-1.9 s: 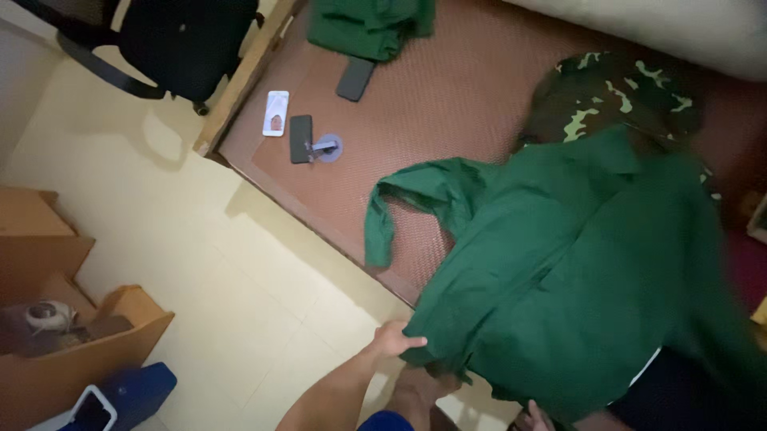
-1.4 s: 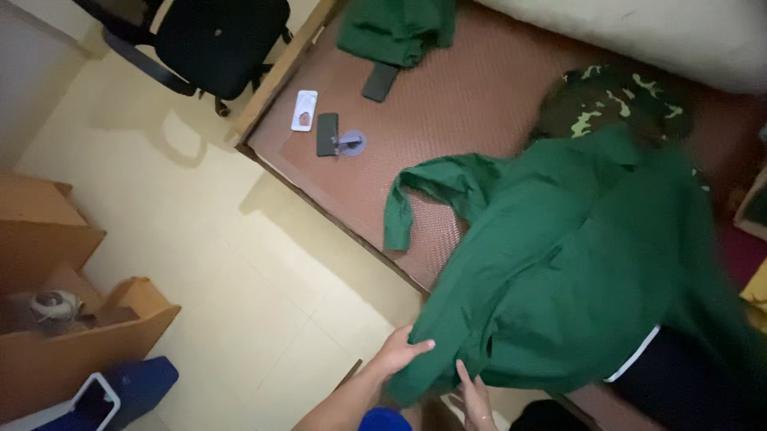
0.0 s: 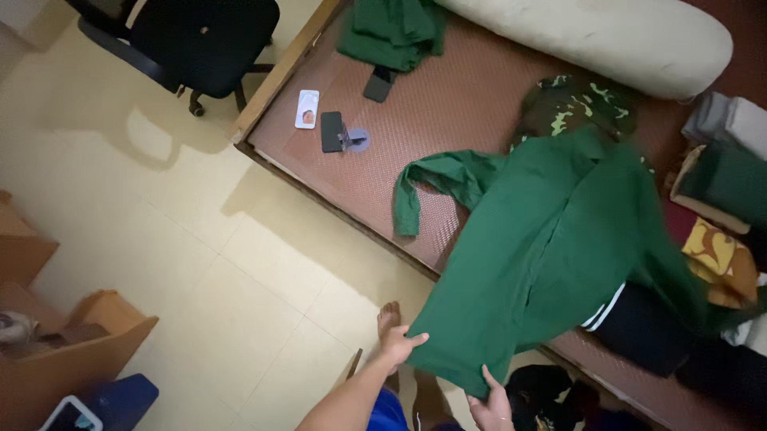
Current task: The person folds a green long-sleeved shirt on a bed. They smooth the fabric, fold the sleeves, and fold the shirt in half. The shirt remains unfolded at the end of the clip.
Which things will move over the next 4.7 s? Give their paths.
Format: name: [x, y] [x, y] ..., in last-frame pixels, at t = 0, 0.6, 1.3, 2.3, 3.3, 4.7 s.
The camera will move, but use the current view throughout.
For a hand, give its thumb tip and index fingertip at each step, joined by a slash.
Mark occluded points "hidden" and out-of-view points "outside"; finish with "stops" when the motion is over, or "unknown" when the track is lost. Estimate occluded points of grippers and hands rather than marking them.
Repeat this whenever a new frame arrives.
green long-sleeved shirt: [549, 249] [549, 244] [539, 242] [518, 236] [498, 244] [487, 244]
left hand: [427, 336]/[423, 334] [430, 341]/[433, 338] [404, 335]/[407, 331] [362, 316]/[360, 313] [373, 317]/[387, 321] [416, 328]/[413, 315]
right hand: [485, 364]/[485, 357] [510, 362]/[492, 348] [495, 353]/[481, 341] [503, 365]/[498, 363] [439, 385]/[444, 363] [443, 387]/[459, 368]

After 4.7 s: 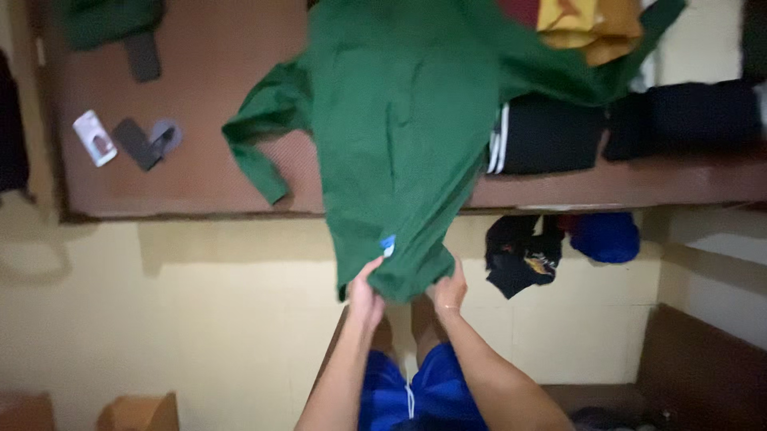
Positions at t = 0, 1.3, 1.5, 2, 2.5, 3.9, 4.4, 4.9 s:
green long-sleeved shirt: [405, 117] [409, 91] [409, 91] [421, 90] [422, 86] [428, 78] [419, 80] [419, 80]
left hand: [378, 264]/[371, 250] [361, 266]/[360, 259] [371, 212]/[370, 209] [346, 176]/[326, 174] [332, 174]/[330, 177] [330, 171]/[313, 163] [314, 192]/[302, 190] [270, 189]/[251, 202]
right hand: [446, 277]/[451, 251] [485, 253]/[480, 256] [441, 220]/[433, 225] [410, 204]/[414, 216] [407, 196]/[410, 198] [397, 148]/[407, 173] [418, 129]/[417, 123] [337, 147]/[332, 156]

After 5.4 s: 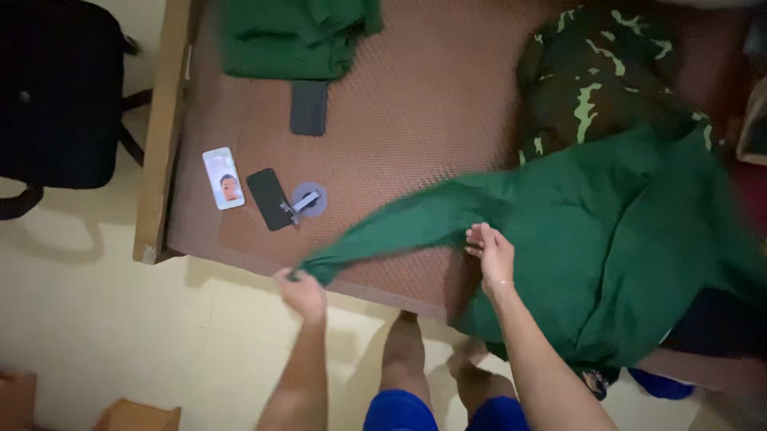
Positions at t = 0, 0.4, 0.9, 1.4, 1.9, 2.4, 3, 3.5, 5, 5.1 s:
green long-sleeved shirt: [602, 242] [573, 238] [577, 228] [550, 260] [503, 284] [482, 283] [460, 292] [461, 292] [471, 303] [469, 302]
left hand: [298, 274]/[291, 272] [365, 233]/[347, 214] [384, 203]/[378, 208] [347, 264]/[342, 253] [281, 266]/[281, 263] [268, 283]/[273, 271] [242, 304]/[266, 280] [221, 311]/[249, 294] [258, 252]/[257, 248] [260, 254]/[260, 246]
right hand: [486, 226]/[472, 229] [450, 244]/[449, 254] [457, 252]/[448, 251] [391, 270]/[389, 268] [314, 300]/[316, 291] [284, 301]/[285, 292] [244, 310]/[273, 297] [241, 326]/[256, 313] [267, 305]/[266, 305] [267, 299]/[265, 298]

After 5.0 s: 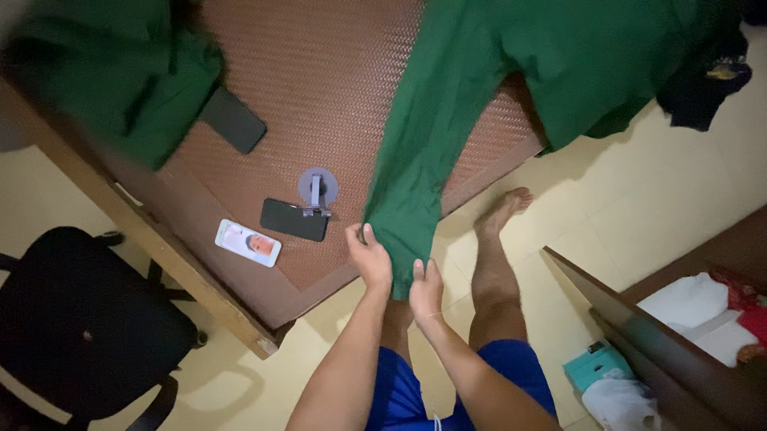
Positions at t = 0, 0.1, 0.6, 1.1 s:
left hand: [366, 226]/[363, 226] [368, 227]/[364, 223] [379, 226]/[380, 218] [380, 220]/[379, 219]
right hand: [418, 260]/[417, 263] [413, 254]/[411, 257] [425, 247]/[419, 240] [422, 245]/[413, 234]

